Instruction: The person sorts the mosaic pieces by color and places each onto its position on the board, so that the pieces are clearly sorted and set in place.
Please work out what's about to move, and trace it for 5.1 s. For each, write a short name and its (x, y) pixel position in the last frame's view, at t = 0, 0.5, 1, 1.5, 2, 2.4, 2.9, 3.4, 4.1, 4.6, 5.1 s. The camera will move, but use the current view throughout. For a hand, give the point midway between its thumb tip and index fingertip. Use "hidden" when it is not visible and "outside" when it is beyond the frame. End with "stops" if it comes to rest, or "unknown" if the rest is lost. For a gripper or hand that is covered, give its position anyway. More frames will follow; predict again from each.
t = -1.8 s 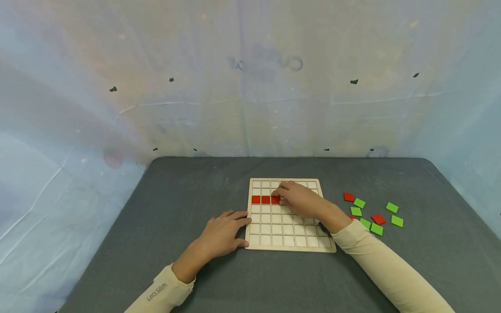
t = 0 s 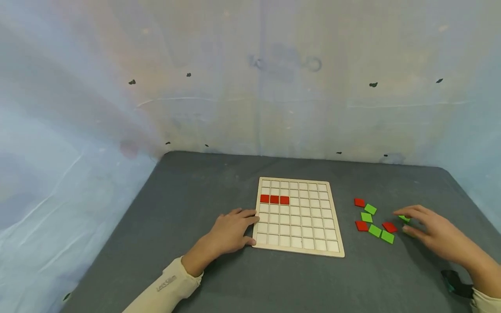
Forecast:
red square mosaic tile: (390, 227) (390, 227) (389, 227) (389, 226) (389, 226) (389, 224) (390, 221) (388, 220) (383, 220) (375, 221) (364, 218)
right hand: (394, 225) (387, 230) (387, 230) (387, 230) (386, 230) (385, 228) (384, 223) (383, 222) (380, 223) (370, 225) (360, 222)

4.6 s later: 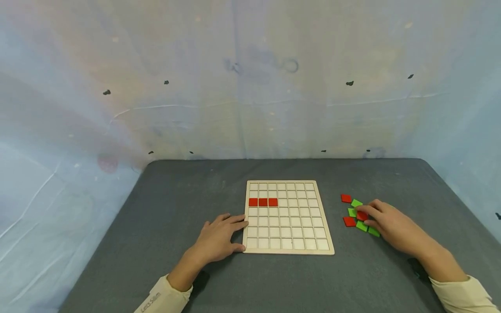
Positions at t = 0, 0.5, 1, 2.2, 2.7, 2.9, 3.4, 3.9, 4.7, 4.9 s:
red square mosaic tile: (362, 216) (352, 213) (346, 212) (323, 211) (315, 209) (312, 210) (307, 208) (301, 205) (290, 202) (288, 201)
right hand: (357, 220) (348, 218) (341, 216) (319, 214) (311, 213) (308, 213) (302, 210) (296, 208) (285, 204) (284, 203)

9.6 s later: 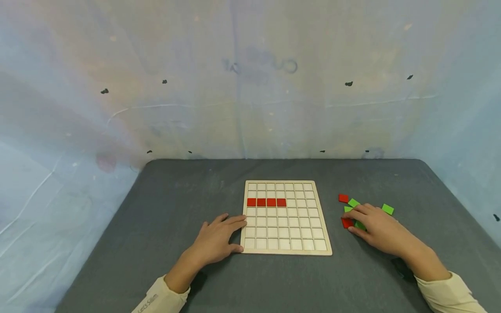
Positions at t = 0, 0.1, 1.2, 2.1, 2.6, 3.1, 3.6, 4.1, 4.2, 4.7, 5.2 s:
red square mosaic tile: (348, 223) (348, 223) (347, 224) (346, 221) (344, 220) (340, 220) (336, 219) (331, 217) (330, 217) (326, 215) (321, 213)
right hand: (343, 226) (343, 227) (342, 226) (341, 223) (339, 223) (335, 223) (331, 221) (327, 220) (326, 220) (321, 218) (316, 216)

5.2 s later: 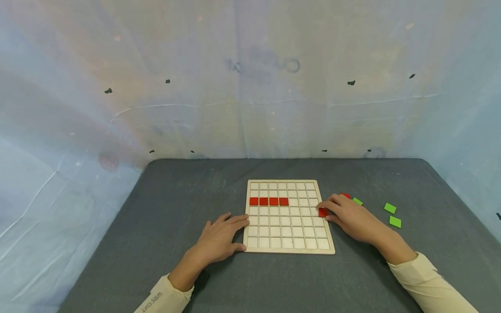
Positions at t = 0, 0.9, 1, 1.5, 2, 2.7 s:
red square mosaic tile: (323, 212) (311, 209) (311, 209) (305, 206) (298, 204) hidden
right hand: (319, 215) (308, 213) (306, 213) (301, 209) (294, 206) unknown

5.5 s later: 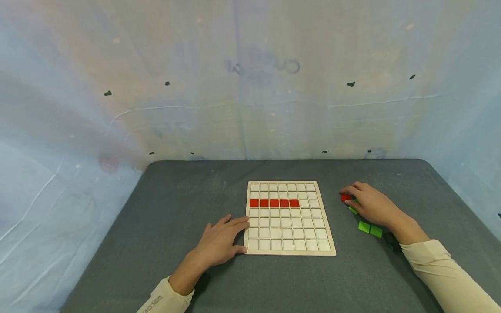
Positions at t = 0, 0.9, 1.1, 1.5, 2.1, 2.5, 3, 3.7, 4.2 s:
red square mosaic tile: (346, 197) (344, 197) (338, 197) (329, 198) (316, 199) (308, 201) (306, 202) stops
right hand: (341, 200) (339, 198) (333, 199) (324, 200) (311, 202) (303, 203) stops

